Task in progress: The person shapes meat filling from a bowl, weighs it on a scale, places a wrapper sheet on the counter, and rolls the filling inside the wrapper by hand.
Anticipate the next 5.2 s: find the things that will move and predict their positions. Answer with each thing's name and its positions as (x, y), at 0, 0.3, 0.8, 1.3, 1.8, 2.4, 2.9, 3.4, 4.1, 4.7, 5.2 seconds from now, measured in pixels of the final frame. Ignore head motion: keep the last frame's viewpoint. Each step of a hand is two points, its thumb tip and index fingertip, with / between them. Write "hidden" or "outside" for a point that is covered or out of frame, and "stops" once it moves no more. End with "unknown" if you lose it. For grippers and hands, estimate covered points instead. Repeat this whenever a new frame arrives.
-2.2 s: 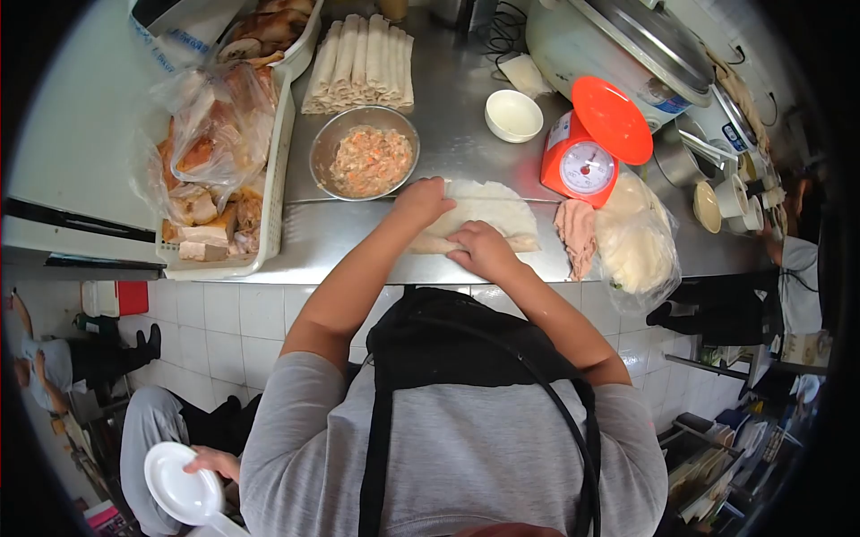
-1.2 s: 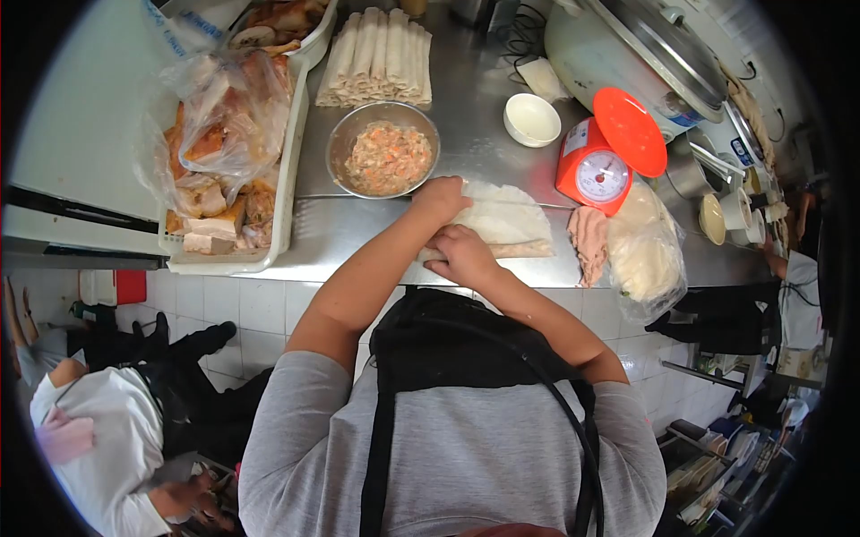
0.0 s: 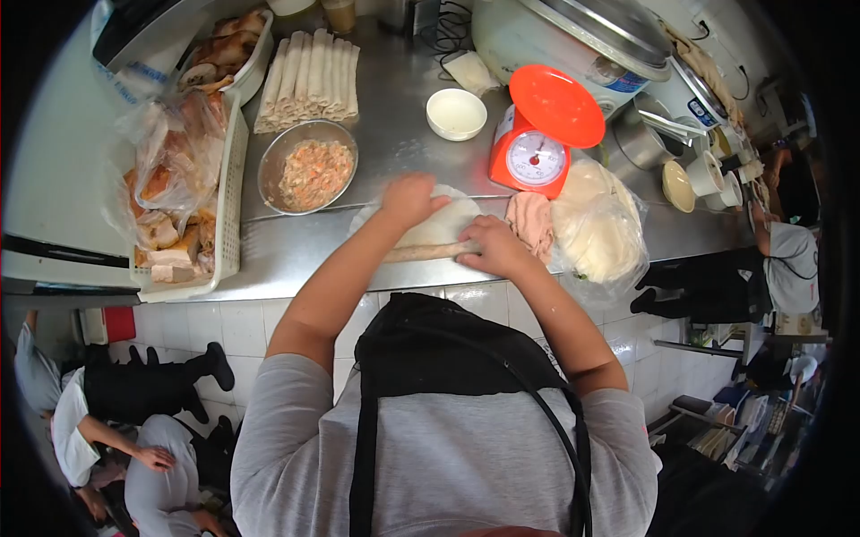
spring roll (wrapper with filling): (433, 246) (433, 246) (426, 247) (422, 248) (417, 249) (413, 249) (420, 243) (421, 240) (423, 236) (420, 227) (418, 227)
left hand: (442, 200)/(424, 192) (452, 207)/(433, 193) (455, 207)/(434, 192) (455, 206)/(434, 192) (445, 198)/(435, 190) (383, 269)/(384, 251) (373, 255)/(372, 242) (414, 258)/(417, 239) (390, 254)/(388, 237) (401, 241)/(400, 226) (405, 242)/(405, 222)
right hand: (463, 260)/(463, 241) (464, 260)/(465, 241) (453, 260)/(453, 243) (430, 265)/(434, 247) (414, 266)/(417, 249) (432, 263)/(431, 248) (472, 251)/(472, 238) (471, 255)/(471, 234) (476, 243)/(477, 233) (448, 243)/(442, 225) (441, 241)/(435, 223)

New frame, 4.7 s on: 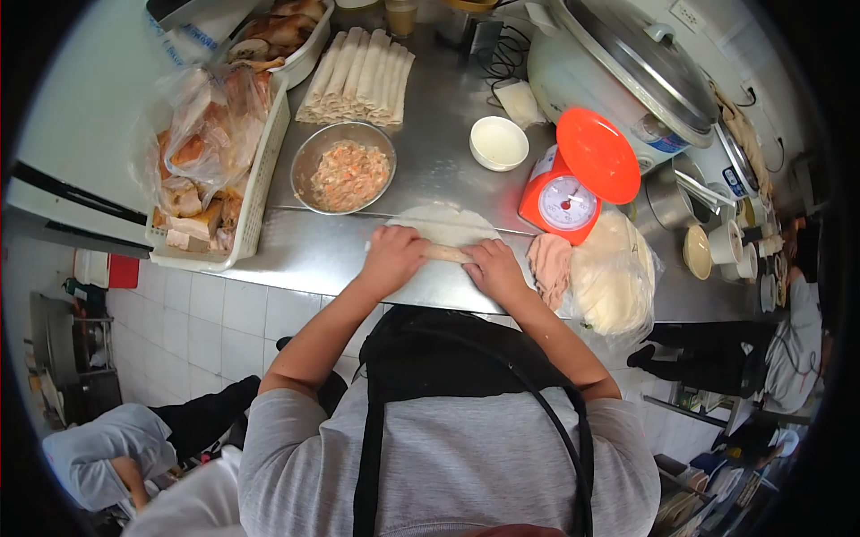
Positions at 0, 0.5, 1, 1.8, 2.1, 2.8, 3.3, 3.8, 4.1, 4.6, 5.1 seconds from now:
left hand: (421, 260)/(424, 246) (425, 261)/(429, 243) (419, 245)/(421, 234) (436, 252)/(443, 234) (446, 251)/(445, 232) (446, 249)/(445, 234) (445, 248)/(444, 234) (437, 250)/(435, 232) (402, 245)/(393, 225) stops
right hand: (466, 270)/(465, 252) (460, 267)/(458, 249) (485, 251)/(486, 243) (479, 216)/(475, 188) (514, 173)/(507, 160) (516, 240)/(488, 234) (523, 238)/(492, 231) (514, 174)/(506, 155) (479, 219)/(453, 215) (453, 217)/(425, 218) (509, 172)/(491, 153)

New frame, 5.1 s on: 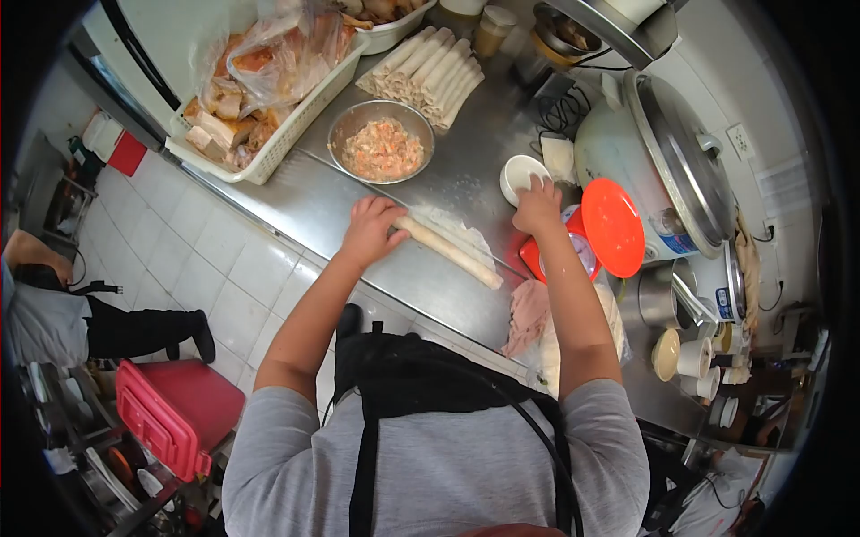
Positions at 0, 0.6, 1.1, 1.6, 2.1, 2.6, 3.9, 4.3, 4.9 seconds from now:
spring roll (wrapper with filling): (441, 246) (436, 244) (435, 244) (443, 245) (452, 239) (458, 236) (461, 227) (438, 235) (435, 234)
left hand: (404, 235)/(405, 214) (392, 228)/(391, 208) (391, 229)/(388, 210) (426, 253)/(434, 237) (432, 230)/(432, 222) (442, 237)/(450, 223) (449, 227)/(453, 219) (427, 238)/(439, 223) (420, 238)/(436, 220)
right hand: (527, 211)/(518, 189) (441, 224)/(421, 216) (414, 218)/(395, 214) (458, 254)/(455, 232) (471, 255)/(476, 245) (489, 255)/(486, 251) (465, 240)/(467, 225) (446, 256)/(449, 241) (442, 255)/(441, 239)

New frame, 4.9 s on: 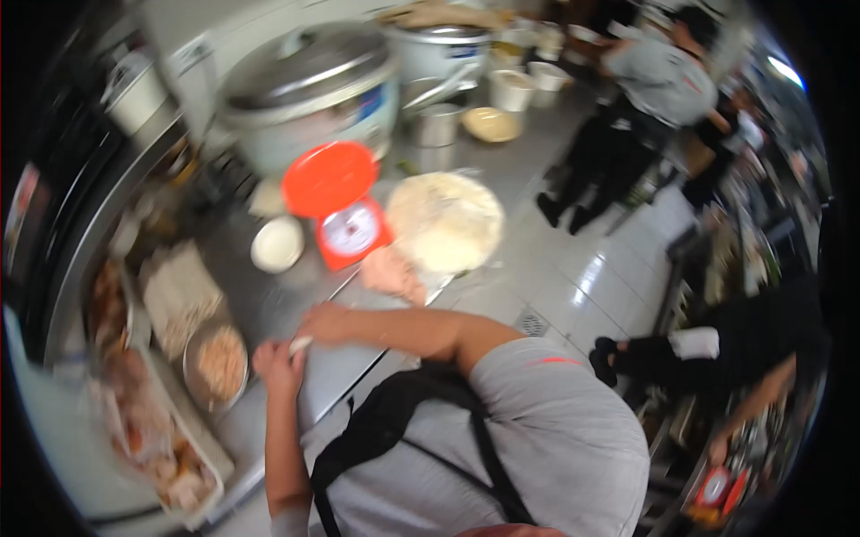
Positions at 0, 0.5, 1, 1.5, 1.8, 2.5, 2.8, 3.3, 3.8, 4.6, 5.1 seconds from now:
spring roll (wrapper with filling): (298, 344) (316, 344) (273, 306) (273, 327) (261, 330) (259, 342) (264, 347) (268, 341) (254, 348) (265, 333) (272, 325)
left hand: (299, 356)/(286, 340) (274, 332)/(283, 330) (288, 289)/(284, 286) (297, 323)/(294, 315) (277, 319)/(269, 314) (280, 327)/(274, 321) (287, 328)/(286, 327) (292, 323)/(289, 322) (178, 362)/(191, 361) (283, 323)/(271, 317) (289, 309)/(282, 307)
right hand: (317, 343)/(304, 339) (333, 353)/(317, 340) (302, 297)/(264, 297) (278, 315)/(268, 310) (267, 330)/(260, 324) (292, 367)/(256, 335) (301, 368)/(247, 341) (323, 360)/(262, 334) (322, 335)/(303, 326) (288, 313)/(264, 307) (297, 307)/(263, 314)

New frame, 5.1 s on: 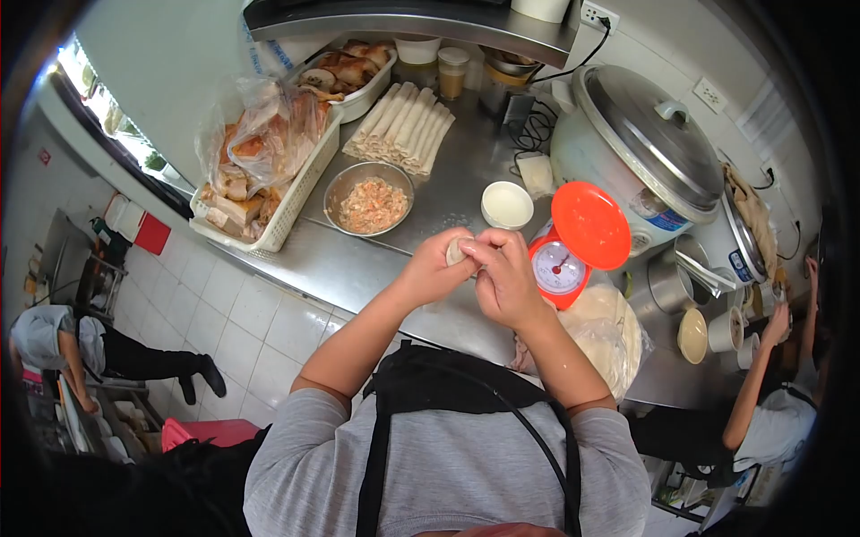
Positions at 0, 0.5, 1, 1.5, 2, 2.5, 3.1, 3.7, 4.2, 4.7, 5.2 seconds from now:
spring roll (wrapper with filling): (456, 254) (453, 254) (442, 249) (435, 255) (414, 257) (389, 257) (385, 259) (420, 265) (416, 136) (407, 118) (397, 114)
left hand: (477, 263)/(475, 255) (475, 262)/(474, 254) (465, 256)/(463, 250) (451, 258)/(449, 244) (439, 267)/(436, 256) (411, 268)/(413, 259) (412, 274)/(414, 267) (403, 209)/(414, 220) (269, 178)/(278, 168) (324, 233)/(332, 232) (355, 225)/(363, 227)
right hand: (484, 270)/(467, 245) (486, 264)/(465, 245) (480, 273)/(453, 240) (438, 253)/(443, 241) (406, 288)/(416, 252) (392, 274)/(390, 249) (390, 289)/(389, 254) (423, 302)/(417, 278) (403, 131)/(411, 122) (400, 123)/(416, 110) (396, 143)/(402, 123)

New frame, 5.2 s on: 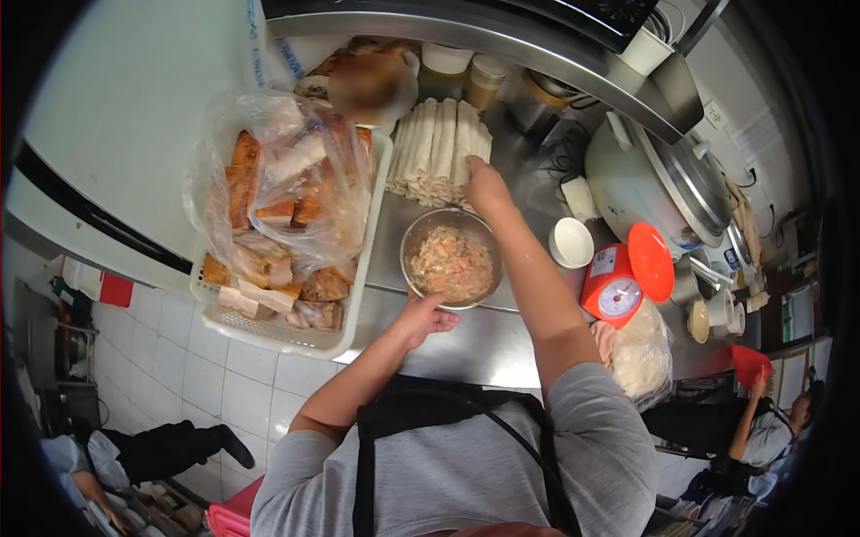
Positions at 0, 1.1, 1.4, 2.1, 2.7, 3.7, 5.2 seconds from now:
metal bowl of meat filling: (451, 258) (495, 277) (496, 277) (492, 280) (486, 280) (479, 279) (520, 266)
handful of meat filling: hidden hidden hidden hidden (480, 301) (471, 310) (664, 259)
left hand: (443, 291)/(438, 285) (475, 308)/(461, 284) (476, 309)/(461, 283) (472, 305)/(463, 282) (464, 304)/(452, 279) (448, 288)/(454, 287) (650, 254)/(646, 252)
right hand: (468, 184)/(468, 158) (503, 270)/(504, 248) (472, 267)/(483, 243) (485, 299)/(481, 287) (478, 325)/(495, 308) (478, 336)/(461, 309) (666, 265)/(661, 248)

